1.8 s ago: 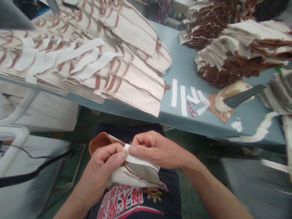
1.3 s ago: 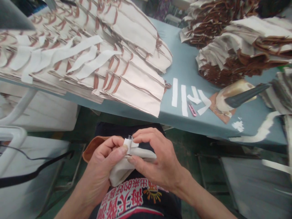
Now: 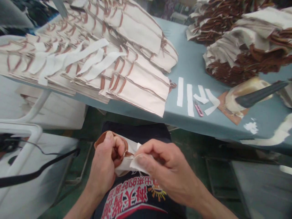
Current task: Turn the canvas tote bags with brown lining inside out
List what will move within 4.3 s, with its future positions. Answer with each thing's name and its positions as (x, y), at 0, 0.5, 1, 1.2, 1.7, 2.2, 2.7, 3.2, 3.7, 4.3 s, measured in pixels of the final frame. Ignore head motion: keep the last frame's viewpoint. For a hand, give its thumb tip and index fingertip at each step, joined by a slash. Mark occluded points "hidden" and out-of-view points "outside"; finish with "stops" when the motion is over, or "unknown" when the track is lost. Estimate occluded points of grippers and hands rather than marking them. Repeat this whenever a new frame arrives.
canvas tote bag with brown lining: (124, 155) (124, 157) (123, 159) (124, 157) (124, 160) (125, 157) (132, 158) (131, 162) (145, 168) (149, 166)
white fabric strap: (136, 162) (131, 163) (130, 162) (131, 161) (143, 181) (146, 191) (143, 183) (142, 170) (141, 188) (141, 188)
left hand: (121, 130)/(118, 157) (114, 132)/(122, 158) (110, 132)/(123, 159) (104, 134)/(122, 159) (108, 139)/(114, 164) (104, 127)/(122, 146) (125, 151)/(126, 164) (122, 145)/(127, 158) (135, 152)/(130, 161) (133, 156)/(131, 166)
right hand: (135, 154)/(136, 162) (128, 156)/(133, 162) (127, 156)/(132, 159) (130, 155)/(131, 145) (130, 154)/(118, 145) (136, 153)/(137, 162) (134, 147)/(138, 156) (130, 146)/(137, 150) (144, 146)/(141, 151) (140, 151)/(140, 154)

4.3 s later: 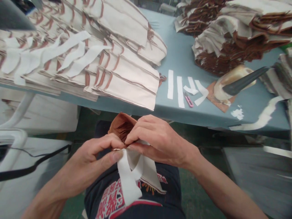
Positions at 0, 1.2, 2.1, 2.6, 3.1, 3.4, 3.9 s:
canvas tote bag with brown lining: (137, 158) (135, 173) (135, 168) (137, 167) (131, 163) (132, 159) (138, 166)
white fabric strap: (129, 179) (115, 194) (119, 181) (132, 185) (134, 181) (137, 182) (135, 185)
right hand: (126, 144)/(127, 147) (130, 147)/(129, 159) (126, 147)/(123, 147) (131, 156)/(130, 153) (130, 155)/(132, 158) (133, 155)/(134, 158) (124, 148)/(143, 157)

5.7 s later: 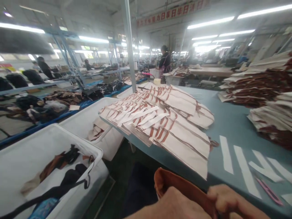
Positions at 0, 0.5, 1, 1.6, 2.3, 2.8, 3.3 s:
canvas tote bag with brown lining: (178, 100) (178, 100) (178, 100) (178, 100) (178, 100) (179, 102) (195, 90)

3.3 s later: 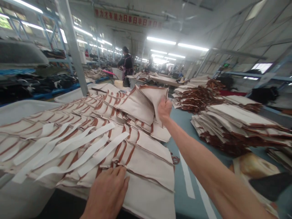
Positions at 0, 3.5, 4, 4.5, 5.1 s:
canvas tote bag with brown lining: (156, 102) hidden hidden outside outside

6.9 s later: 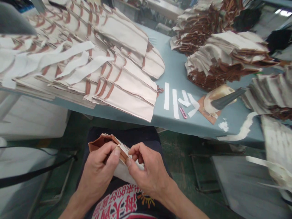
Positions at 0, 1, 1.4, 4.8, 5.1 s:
white fabric strap: (90, 68) (90, 68) (90, 68) hidden (108, 61)
left hand: (119, 149)/(120, 165) (113, 152)/(118, 165) (121, 150)/(117, 169) unknown
right hand: (129, 160)/(130, 159) (115, 164)/(127, 169) (114, 173)/(131, 174) unknown

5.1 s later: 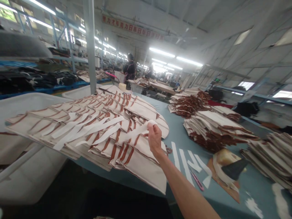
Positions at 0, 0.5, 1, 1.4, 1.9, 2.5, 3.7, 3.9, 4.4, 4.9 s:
white fabric strap: (137, 131) (191, 166) (192, 214) outside outside outside outside outside outside outside
right hand: (147, 120)/(146, 128) (168, 155)/(166, 155) (180, 215)/outside outside outside outside outside outside outside outside

